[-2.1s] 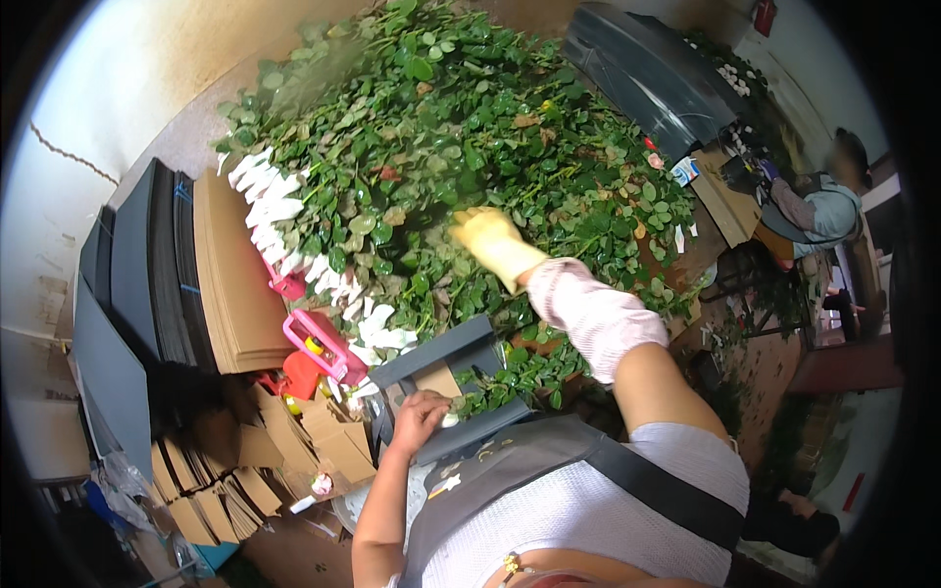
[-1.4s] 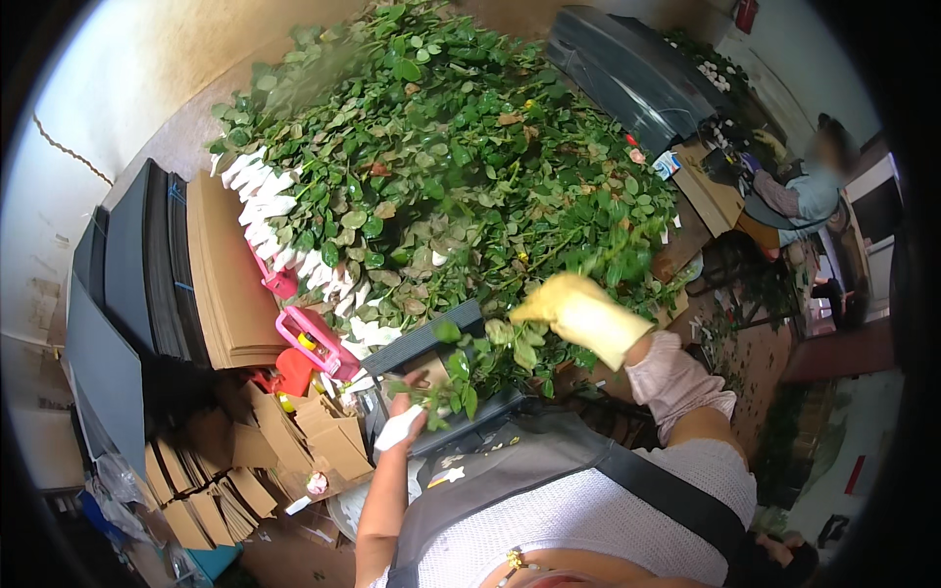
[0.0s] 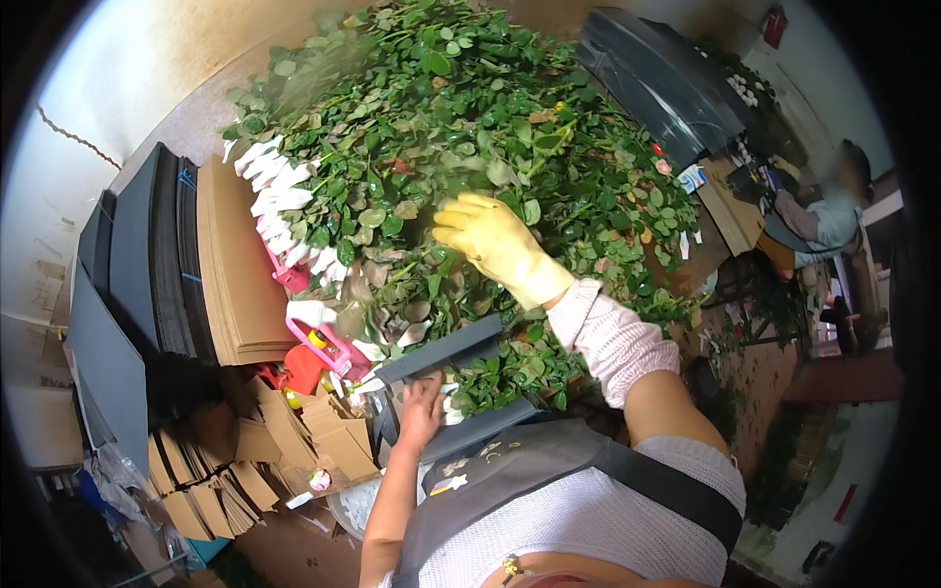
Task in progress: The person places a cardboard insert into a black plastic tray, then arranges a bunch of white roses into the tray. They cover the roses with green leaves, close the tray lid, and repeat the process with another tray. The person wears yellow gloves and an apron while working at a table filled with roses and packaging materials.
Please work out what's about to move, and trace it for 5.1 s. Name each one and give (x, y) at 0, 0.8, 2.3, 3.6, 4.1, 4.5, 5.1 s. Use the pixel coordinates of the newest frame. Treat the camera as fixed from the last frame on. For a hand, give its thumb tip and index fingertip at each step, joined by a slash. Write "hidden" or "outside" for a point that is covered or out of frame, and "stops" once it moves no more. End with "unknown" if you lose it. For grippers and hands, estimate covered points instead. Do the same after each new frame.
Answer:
leafy rose with netted bud: (429, 257) (529, 345) hidden hidden hidden hidden hidden
leafy rose with netted bud: hidden hidden hidden hidden (480, 252) (506, 300) (538, 335)
right hand: (465, 235)/(444, 230) (537, 336)/(538, 328) (478, 140)/(463, 131) (508, 139)/(488, 128) (485, 258)/(480, 253) (553, 278)/(541, 277) (475, 378)/(477, 355)

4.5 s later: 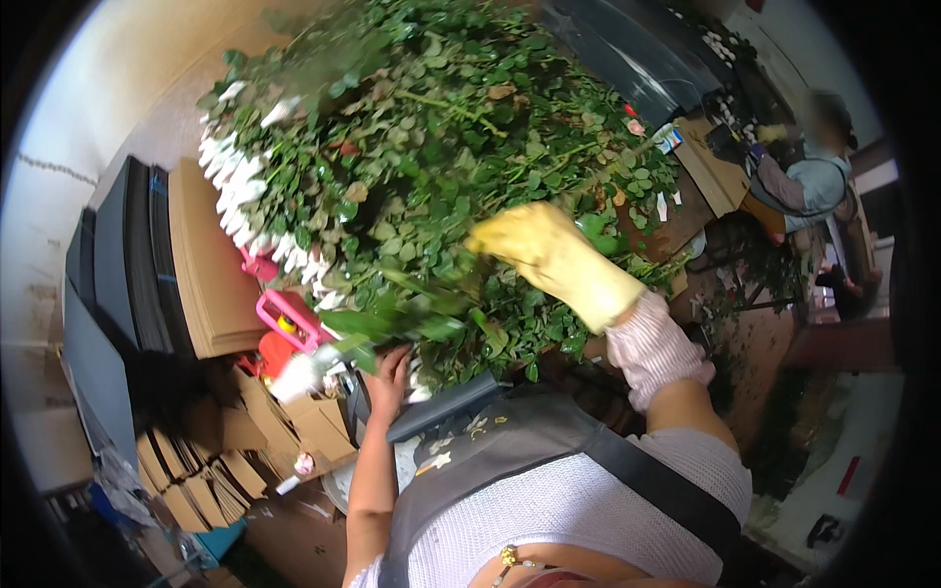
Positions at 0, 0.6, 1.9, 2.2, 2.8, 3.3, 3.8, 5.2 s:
leafy rose with netted bud: (456, 272) (502, 306) stops
white mesh bud sleeves: hidden (416, 351) (380, 364) (382, 383) (376, 395) (372, 410) (393, 399) hidden
left hand: (408, 362)/(403, 351) (416, 357)/(404, 344) (363, 364)/(369, 369) (393, 373)/(389, 384) (387, 380)/(384, 392) (382, 396)/(378, 406) (399, 388)/(405, 394) (428, 385)/(400, 356)
right hand: (503, 247)/(487, 246) (440, 354)/(443, 330) (434, 341)/(433, 330) (439, 356)/(441, 337) (445, 363)/(440, 334) (435, 363)/(427, 333) (462, 377)/(461, 375) (442, 376)/(440, 370)

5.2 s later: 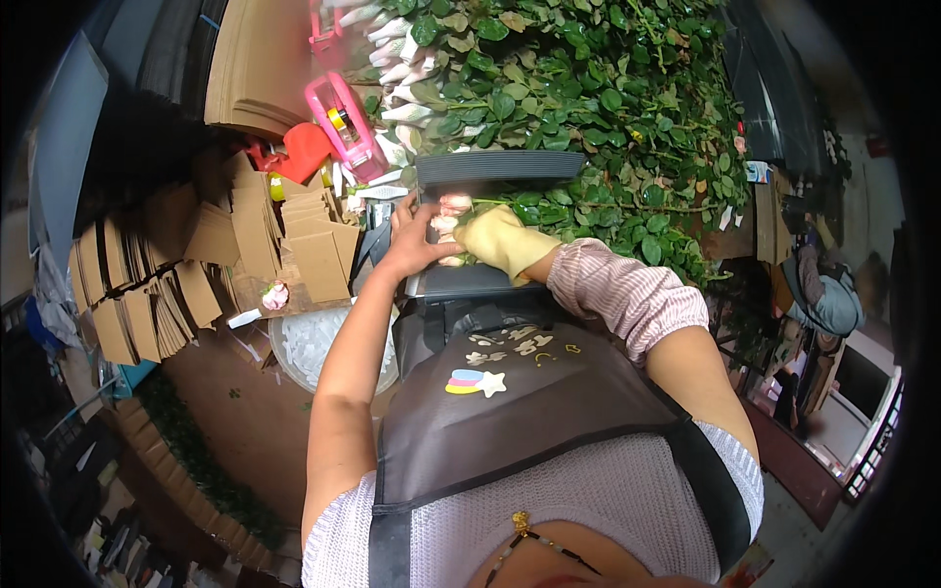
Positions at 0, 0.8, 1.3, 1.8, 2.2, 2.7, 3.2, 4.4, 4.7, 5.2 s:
dark corrugated wrapping sheet: (129, 37) (129, 37) (129, 37) (129, 37) (129, 37) (129, 37) (129, 37) (122, 38) (439, 21) (502, 113)
left hand: (458, 253)/(439, 209) (457, 241)/(440, 215) (457, 235)/(439, 220) (454, 224)/(440, 197) (453, 221)/(436, 205) (451, 222)/(439, 203) (453, 218)/(428, 197) (178, 72)/(151, 60) (486, 234)/(499, 211) (420, 228)/(416, 239)
right hand: (479, 250)/(475, 242) (476, 242)/(472, 221) (474, 212)/(474, 202) (475, 215)/(469, 208) (478, 216)/(463, 196) (468, 217)/(467, 205) (472, 219)/(466, 204) (493, 265)/(471, 231) (530, 192)/(502, 179) (559, 237)/(572, 236)

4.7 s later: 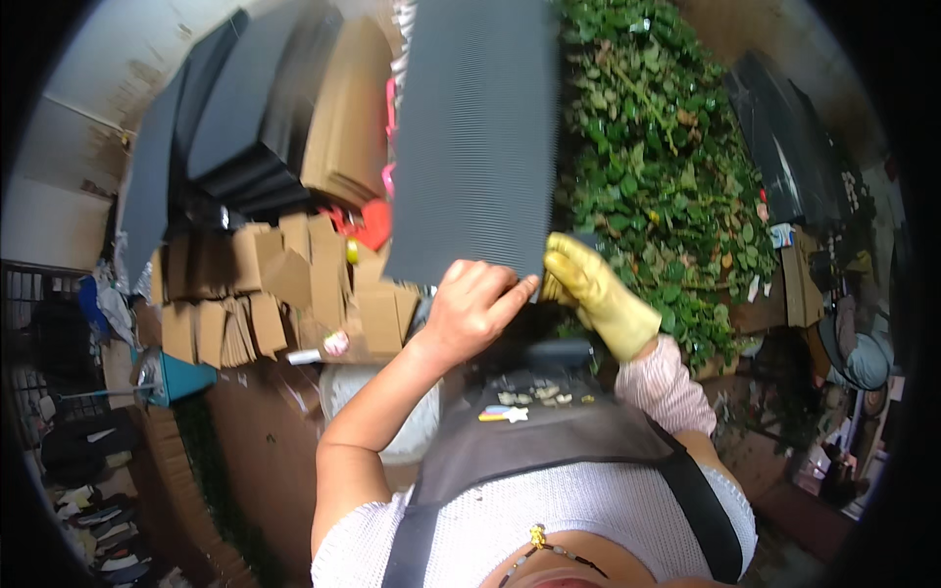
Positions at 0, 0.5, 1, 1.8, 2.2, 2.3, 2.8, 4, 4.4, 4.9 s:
dark corrugated wrapping sheet: (475, 132) (537, 201) (530, 210) (519, 250) (521, 240) (521, 239) (527, 241) (540, 250) stops
small brown cardboard insert: (382, 318) (382, 318) (382, 318) (382, 318) (379, 307) (387, 287) (490, 311) (507, 318) (500, 328) (504, 312)
left hand: (515, 291)/(523, 271) (471, 301)/(468, 310) (505, 311)/(500, 298) (531, 319)/(535, 284) (533, 307)/(538, 273) (533, 300)/(538, 268) (530, 318)/(535, 288) (503, 324)/(501, 303) (500, 332)/(504, 299) (501, 322)/(508, 293)
right hand: (548, 259)/(531, 251) (587, 310)/(599, 310) (526, 333)/(511, 329) (436, 287)/(422, 269) (379, 279)/(377, 276) (385, 263)/(386, 261) (509, 311)/(511, 306) (635, 211)/(625, 184) (611, 209)/(610, 204) (643, 175)/(645, 169)

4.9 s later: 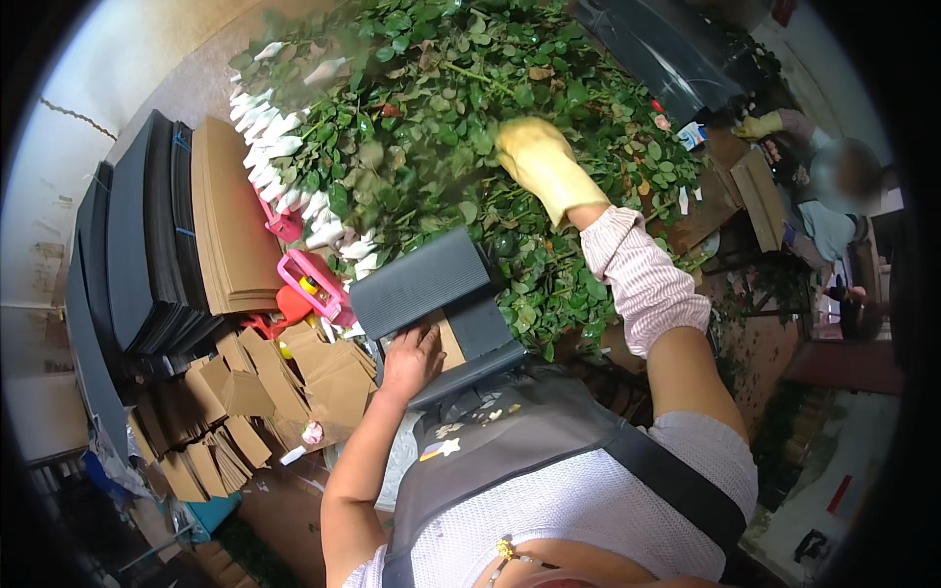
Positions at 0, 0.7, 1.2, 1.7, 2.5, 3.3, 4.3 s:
leafy rose with netted bud: (482, 147) (433, 189) (545, 304) (532, 313) hidden hidden hidden
leafy rose with netted bud: hidden hidden hidden (464, 184) (522, 303) (530, 306) hidden
leafy rose with netted bud: hidden hidden hidden hidden hidden (495, 189) (531, 295)
rose with reddish leaves: hidden hidden hidden hidden hidden (384, 53) (427, 94)
left hand: (442, 355)/(436, 327) (439, 358)/(433, 335) (447, 368)/(430, 330) (442, 369)/(437, 353) (446, 377)/(439, 346) (439, 358)/(436, 345) (434, 340)/(432, 333)
right hand: (510, 156)/(510, 149) (459, 159)/(438, 150) (561, 302)/(548, 302) (464, 203)/(458, 194) (519, 276)/(509, 257) (536, 191)/(519, 198) (514, 115)/(494, 102)

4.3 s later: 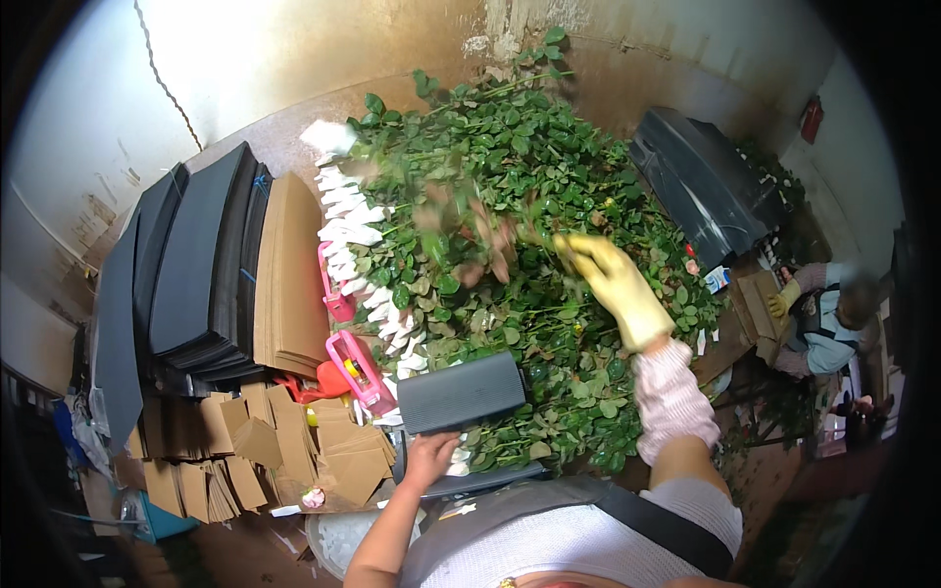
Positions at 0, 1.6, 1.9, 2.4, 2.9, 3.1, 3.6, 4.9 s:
rose with reddish leaves: (507, 232) hidden hidden (543, 419) (543, 419) (543, 419) (543, 419) hidden
bunch of leafy roses: (463, 100) (428, 129) (436, 108) (475, 234) (487, 242) stops
leafy rose with netted bud: hidden hidden hidden hidden hidden (510, 316) (515, 320) (539, 439)
left hand: (455, 445)/(454, 438) (458, 453)/(453, 440) (463, 464)/(465, 462) (439, 439)/(435, 431) (438, 434)/(436, 424) (435, 433)/(436, 427) (437, 427)/(441, 421) (454, 430)/(451, 424)
right hand: (572, 263)/(558, 247) (434, 136)/(430, 131) (467, 107)/(465, 99) (496, 260)/(490, 241) (483, 206)/(477, 193) (540, 324)/(533, 316) (543, 317)/(535, 306) (491, 461)/(480, 436)

